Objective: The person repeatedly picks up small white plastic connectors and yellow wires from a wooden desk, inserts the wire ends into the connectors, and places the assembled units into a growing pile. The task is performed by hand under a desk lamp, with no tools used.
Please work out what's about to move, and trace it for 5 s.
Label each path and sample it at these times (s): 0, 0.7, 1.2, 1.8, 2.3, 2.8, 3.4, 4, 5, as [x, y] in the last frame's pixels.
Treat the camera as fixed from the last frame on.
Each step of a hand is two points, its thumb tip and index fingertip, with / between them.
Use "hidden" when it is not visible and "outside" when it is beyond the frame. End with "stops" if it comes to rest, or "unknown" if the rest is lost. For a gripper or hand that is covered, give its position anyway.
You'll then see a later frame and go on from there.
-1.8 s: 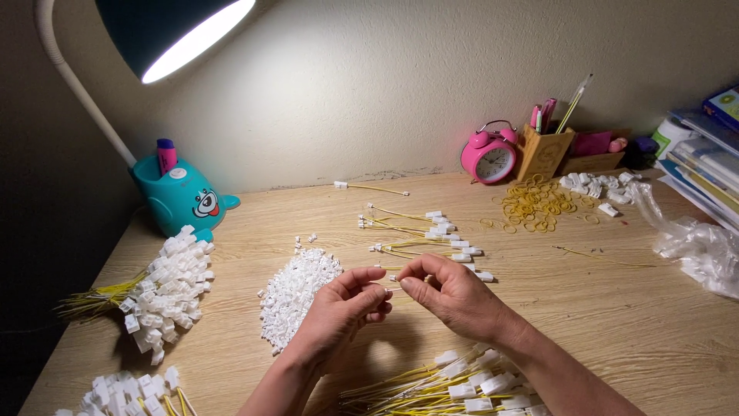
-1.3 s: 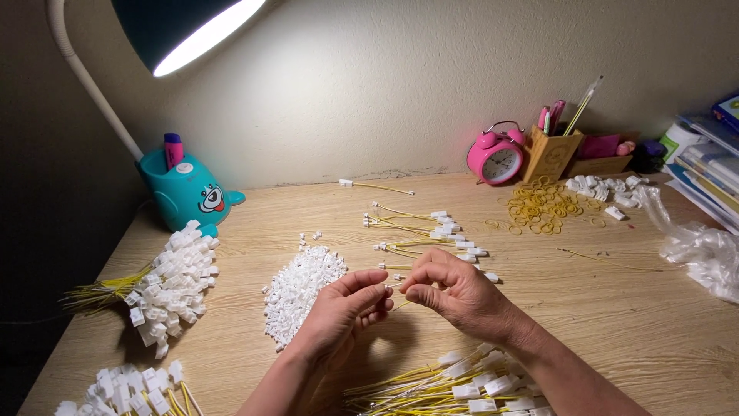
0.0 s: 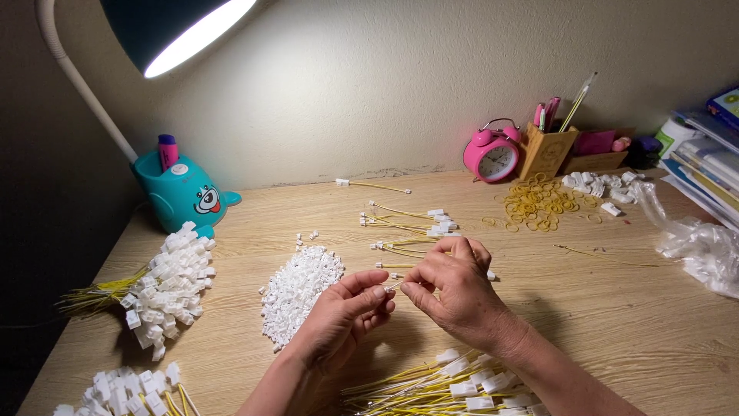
yellow and white wire pair with plug: [398, 287] [400, 287] [402, 288] [401, 288] [401, 290] [399, 289] [397, 291] [398, 293] [421, 278]
small white connector: [386, 290] [388, 292] [389, 293] [389, 293] [391, 293] [389, 290] [388, 293] [391, 296] [393, 274]
right hand: [403, 285]/[410, 292] [404, 289]/[412, 296] [407, 291]/[415, 297] [406, 288]/[415, 297] [406, 290]/[413, 299] [398, 291]/[406, 298] [398, 293]/[405, 299] [398, 294]/[405, 300] [431, 282]/[431, 276]

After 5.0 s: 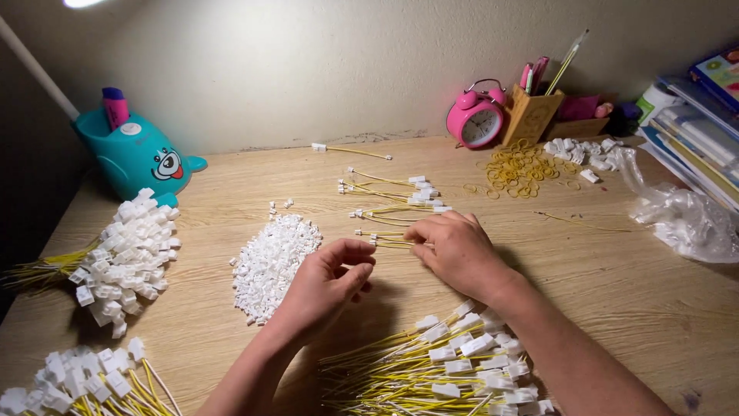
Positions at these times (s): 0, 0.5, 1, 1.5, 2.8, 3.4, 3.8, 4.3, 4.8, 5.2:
yellow and white wire pair with plug: hidden hidden [396, 336] [407, 277] [379, 261] [385, 272] [379, 267] stops
left hand: [372, 271]/[376, 251] [381, 291]/[390, 278] [380, 290]/[389, 278] [371, 275]/[378, 280] [345, 259]/[346, 255] [314, 295]/[309, 287] [300, 285]/[308, 290] [342, 243]/[352, 238] [344, 244]/[352, 241] [351, 255]/[352, 243]
right hand: [412, 249]/[412, 243] [426, 340]/[428, 337] [430, 331]/[421, 333] [433, 274]/[432, 274] [382, 252]/[390, 270] [387, 260]/[384, 260] [381, 263]/[384, 269] [380, 259]/[381, 266] stops

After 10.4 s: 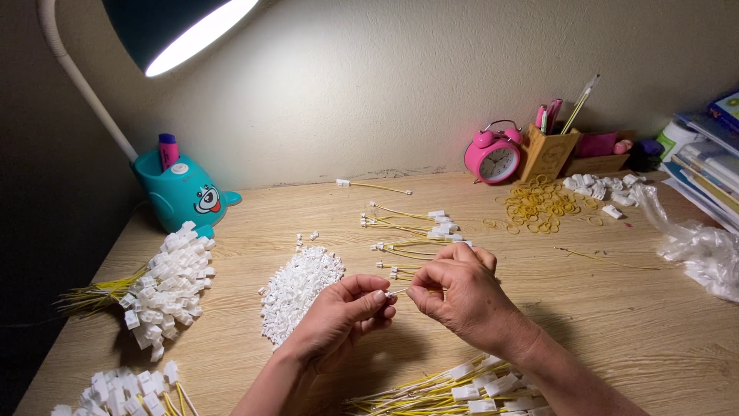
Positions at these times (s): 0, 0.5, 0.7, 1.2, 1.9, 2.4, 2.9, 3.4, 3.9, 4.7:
yellow and white wire pair with plug: [402, 291] [397, 294] [397, 294] [395, 293] [396, 290] [398, 287] [419, 290] [442, 260] stops
small white connector: [387, 294] [387, 295] [387, 296] [386, 291] [385, 287] [385, 285] [403, 291] [404, 247] stops
yellow and white wire pair with plug: hidden hidden hidden hidden hidden hidden hidden hidden [453, 367] [457, 334]
left hand: [382, 296]/[384, 288] [382, 297]/[384, 290] [383, 297]/[385, 292] [381, 292]/[385, 284] [382, 289]/[385, 284] [381, 286]/[382, 284] [373, 288]/[376, 272] [408, 362]/[433, 350] [425, 377]/[443, 369] [407, 318]/[416, 288]
right hand: [413, 294]/[417, 298] [399, 295]/[409, 296] [399, 295]/[408, 297] [397, 295]/[406, 299] [399, 291]/[406, 294] [398, 292]/[402, 290] [430, 289]/[423, 294] [436, 315]/[424, 302] [472, 367]/[477, 357] [528, 324]/[522, 320]

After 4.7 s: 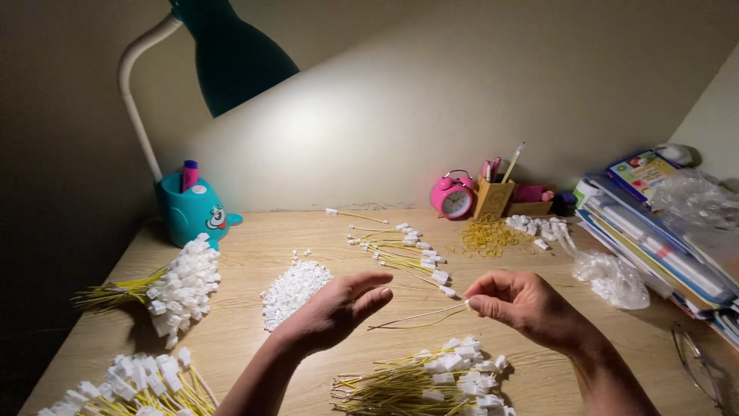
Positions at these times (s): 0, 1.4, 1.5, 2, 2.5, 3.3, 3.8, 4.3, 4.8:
yellow and white wire pair with plug: [423, 317] [377, 304] [379, 304] [380, 309] [382, 307] [380, 298] [381, 298] [383, 301] [385, 305]
small white connector: hidden hidden hidden hidden hidden [356, 291] [360, 293] [364, 296] [369, 299]
left hand: [388, 293]/[393, 281] [370, 313]/[370, 319] [373, 316]/[371, 324] [321, 322]/[324, 315] [331, 318]/[328, 313] [354, 286]/[357, 292] [357, 288]/[359, 290] [361, 293]/[363, 290] [364, 296]/[367, 294]
right hand: [472, 305]/[468, 304] [378, 299]/[384, 311] [380, 299]/[387, 312] [385, 307]/[385, 310] [388, 300]/[386, 304] [384, 294]/[387, 304] [386, 293]/[390, 306] [386, 294]/[397, 309] [390, 295]/[400, 310]

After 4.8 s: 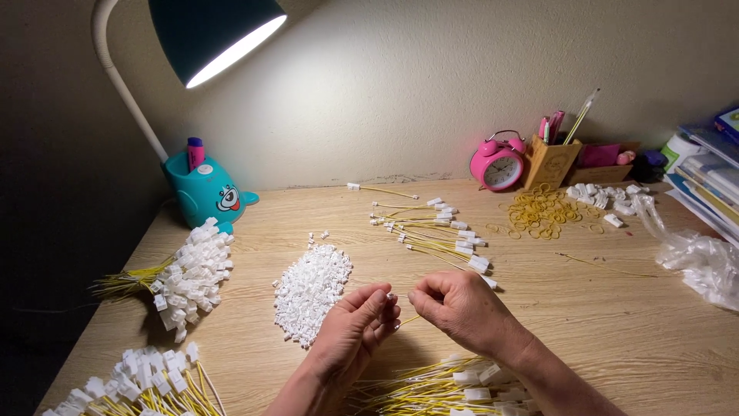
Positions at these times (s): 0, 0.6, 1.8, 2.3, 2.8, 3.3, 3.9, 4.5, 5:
yellow and white wire pair with plug: [408, 305] [407, 308] [393, 292] [393, 295] [398, 296] [399, 297] [396, 302] [407, 284] [451, 286]
small white connector: [389, 296] [393, 301] [385, 292] [380, 292] [389, 296] [389, 299] [389, 302] [386, 286] [414, 288]
left hand: [382, 293]/[388, 288] [386, 299]/[384, 284] [381, 294]/[381, 285] [375, 290]/[374, 285] [382, 295]/[379, 283] [383, 297]/[381, 284] [386, 298]/[382, 285] [379, 288]/[371, 277] [439, 382]/[438, 370]
right hand: [412, 295]/[424, 313] [409, 299]/[419, 315] [403, 297]/[401, 298] [404, 297]/[410, 299] [406, 292]/[416, 303] [404, 294]/[419, 306] [399, 301]/[411, 309] [422, 289]/[414, 284] [484, 345]/[473, 347]

